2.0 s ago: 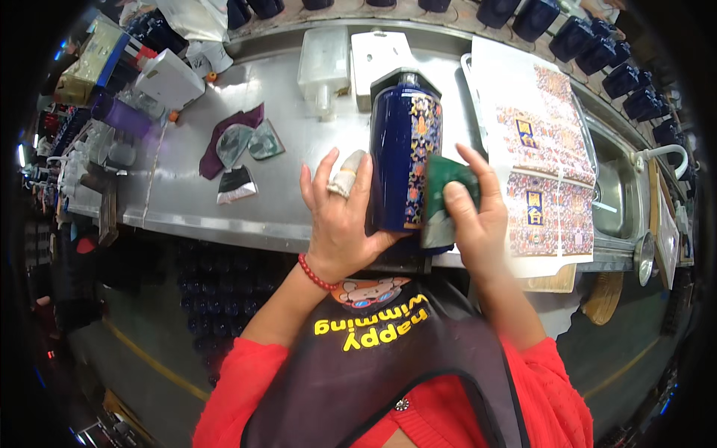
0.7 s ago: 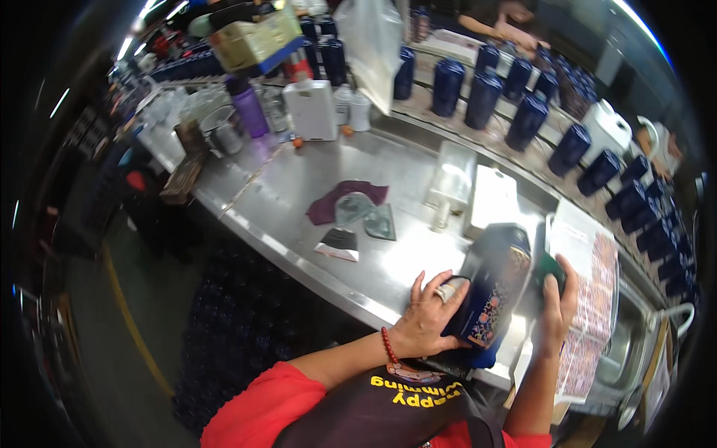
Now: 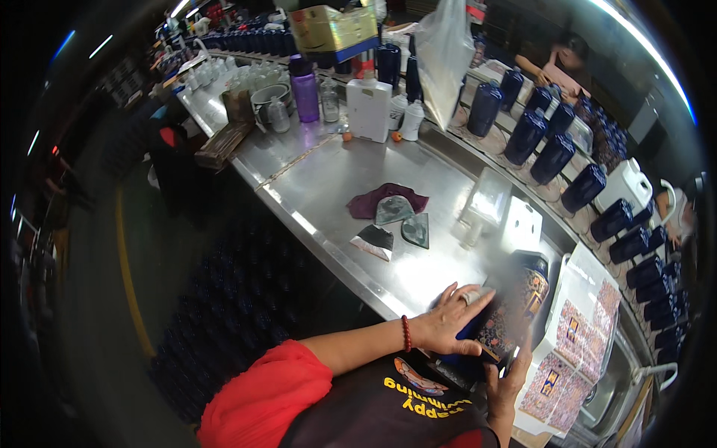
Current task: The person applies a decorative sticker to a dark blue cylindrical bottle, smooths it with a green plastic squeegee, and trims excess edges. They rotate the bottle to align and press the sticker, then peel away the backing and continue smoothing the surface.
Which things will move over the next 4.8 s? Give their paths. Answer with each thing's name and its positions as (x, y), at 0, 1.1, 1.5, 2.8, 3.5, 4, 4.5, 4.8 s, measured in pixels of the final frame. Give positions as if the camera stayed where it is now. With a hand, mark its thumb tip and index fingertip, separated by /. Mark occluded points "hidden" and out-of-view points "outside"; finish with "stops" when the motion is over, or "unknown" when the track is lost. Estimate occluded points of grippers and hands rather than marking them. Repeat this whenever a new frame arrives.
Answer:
left hand: (480, 352)/(491, 287) (505, 307)/(515, 266) (505, 306)/(514, 265) (507, 304)/(514, 265) (515, 326)/(528, 277) (481, 347)/(497, 288) (459, 378)/(483, 325) (462, 383)/(485, 339)
right hand: (486, 362)/(527, 334) (474, 361)/(511, 335) (470, 364)/(512, 335) (473, 360)/(517, 333) (474, 359)/(516, 332) (480, 355)/(519, 329) stops

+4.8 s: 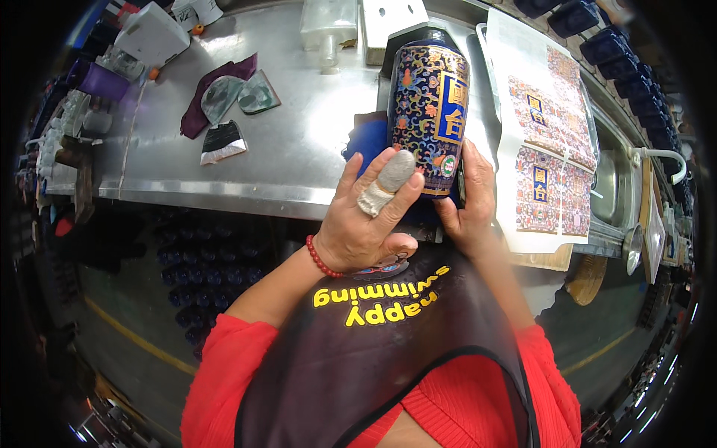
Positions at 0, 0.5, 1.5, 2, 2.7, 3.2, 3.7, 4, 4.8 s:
green plastic squeegee: hidden hidden hidden (493, 179) (455, 90) (459, 109) (463, 71) (480, 78) (490, 113)
left hand: (419, 251)/(417, 177) (395, 237)/(391, 180) (390, 228)/(394, 188) (404, 211)/(396, 140) (419, 203)/(384, 119) (416, 205)/(391, 121) (422, 205)/(412, 122) (417, 205)/(391, 122) (446, 177)/(428, 64)
right hand: (430, 191)/(467, 139) (431, 191)/(465, 139) (433, 191)/(465, 141) (472, 182)/(490, 149) (453, 67)/(462, 59) (462, 91)/(464, 86) (468, 48)/(469, 49) (476, 58)/(478, 58) (491, 92)/(488, 84)

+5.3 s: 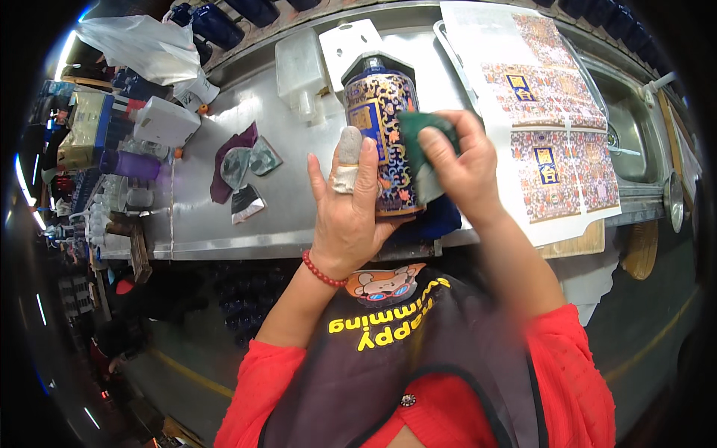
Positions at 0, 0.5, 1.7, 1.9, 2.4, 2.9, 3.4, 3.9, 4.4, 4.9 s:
dark blue bottle: (384, 140) (386, 143) (374, 162) (371, 165) (376, 154) (383, 146) (390, 144) (392, 145) (385, 145) (361, 125)
green plastic squeegee: (427, 149) (443, 162) hidden hidden hidden hidden hidden hidden hidden hidden
floral decorative sticker: (540, 39) (540, 39) (544, 51) (538, 44) (541, 20) outside (498, 37) (510, 35) (469, 145) (449, 192)
left hand: (412, 215)/(367, 139) (394, 209)/(382, 165) (380, 231)/(344, 184) (378, 233)/(339, 186) (386, 225)/(340, 172) (392, 219)/(346, 167) (408, 217)/(358, 158) (407, 219)/(355, 159) (408, 219)/(344, 144) (343, 145)/(354, 137)
right hand: (430, 131)/(435, 120) (440, 147)/(443, 141) (542, 34)/(538, 14) (534, 26)/(535, 15) (553, 4)/outside unknown

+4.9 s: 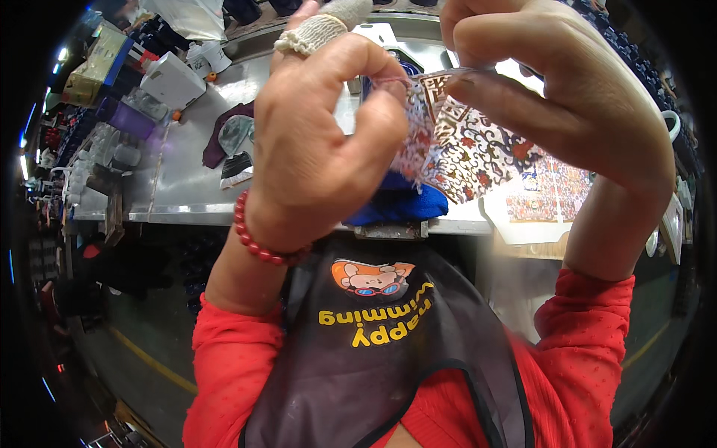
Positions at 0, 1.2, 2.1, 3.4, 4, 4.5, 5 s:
dark blue bottle: (394, 78) (394, 78) (391, 119) (392, 122) (394, 129) (391, 128) (388, 122)
floral decorative sticker: (459, 140) (393, 114) (395, 127) (393, 135) (397, 140) (387, 134) (382, 130)
left hand: (377, 90)/(385, 88) (344, 66)/(336, 72) (346, 138)/(345, 125) (390, 148)/(373, 90) (361, 99)/(356, 93) (346, 85)/(342, 80) (347, 79)/(341, 82)
right hand: (466, 99)/(492, 90) (435, 67)/(437, 47) (416, 176)/(415, 127) (411, 138)/(416, 88) (427, 120)/(425, 78) (418, 129)/(410, 88) (392, 114)/(376, 81)

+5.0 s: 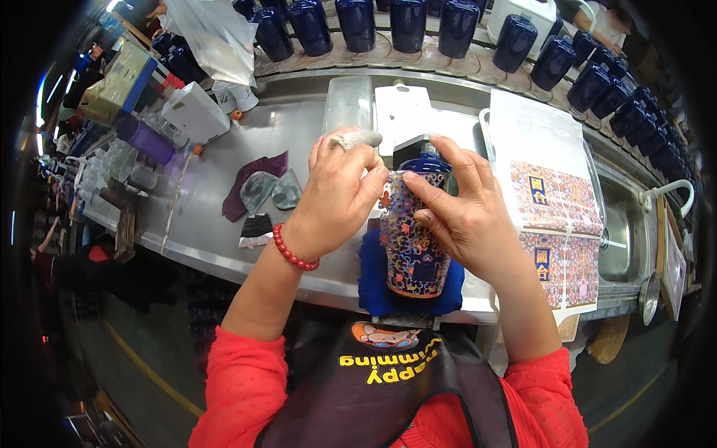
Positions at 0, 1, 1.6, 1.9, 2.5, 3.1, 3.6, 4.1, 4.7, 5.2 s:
floral decorative sticker: (412, 233) (422, 231) (421, 229) (422, 228) (422, 228) (421, 229) (422, 229) (421, 227) (435, 227) (436, 228)
left hand: (385, 174)/(377, 173) (419, 233)/(402, 167) (414, 249)/(394, 169) (405, 254)/(388, 165) (407, 266)/(396, 169) (411, 266)/(400, 173) (410, 265)/(400, 174) (408, 269)/(406, 175) (408, 291)/(401, 233) (439, 289)/(383, 205)
right hand: (424, 215)/(414, 181) (437, 238)/(453, 187) (435, 240)/(451, 183) (445, 242)/(459, 182) (437, 265)/(455, 186) (435, 252)/(452, 181) (434, 255)/(453, 181) (432, 269)/(451, 178) (446, 268)/(466, 189) (445, 241)/(446, 183)

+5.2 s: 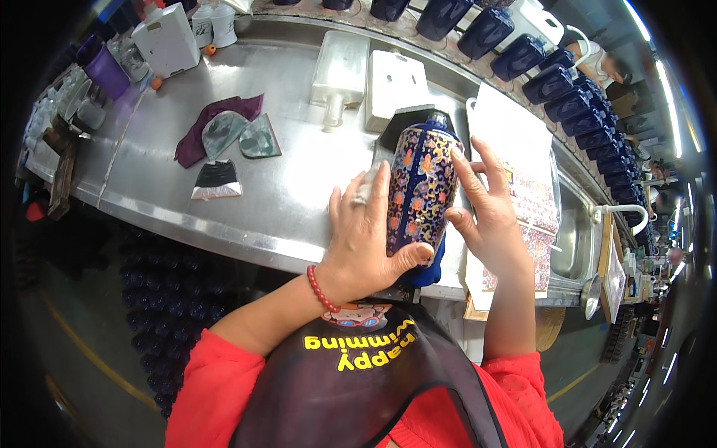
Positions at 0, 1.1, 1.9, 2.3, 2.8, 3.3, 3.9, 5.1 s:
green plastic squeegee: hidden hidden hidden (483, 189) (470, 177) (458, 155) (473, 185) (474, 206)
left hand: (430, 260)/(377, 166) (408, 221)/(385, 165) (405, 201)/(400, 170) (398, 198)/(400, 179) (404, 188)/(400, 171) (420, 200)/(406, 170) (426, 197)/(406, 183) (414, 180)/(399, 173)
right hand: (438, 213)/(449, 156) (435, 199)/(443, 141) (458, 202)/(465, 146) (479, 195)/(483, 155) (467, 176)/(465, 150) (454, 159)/(449, 135) (469, 183)/(470, 164) (473, 200)/(478, 183)

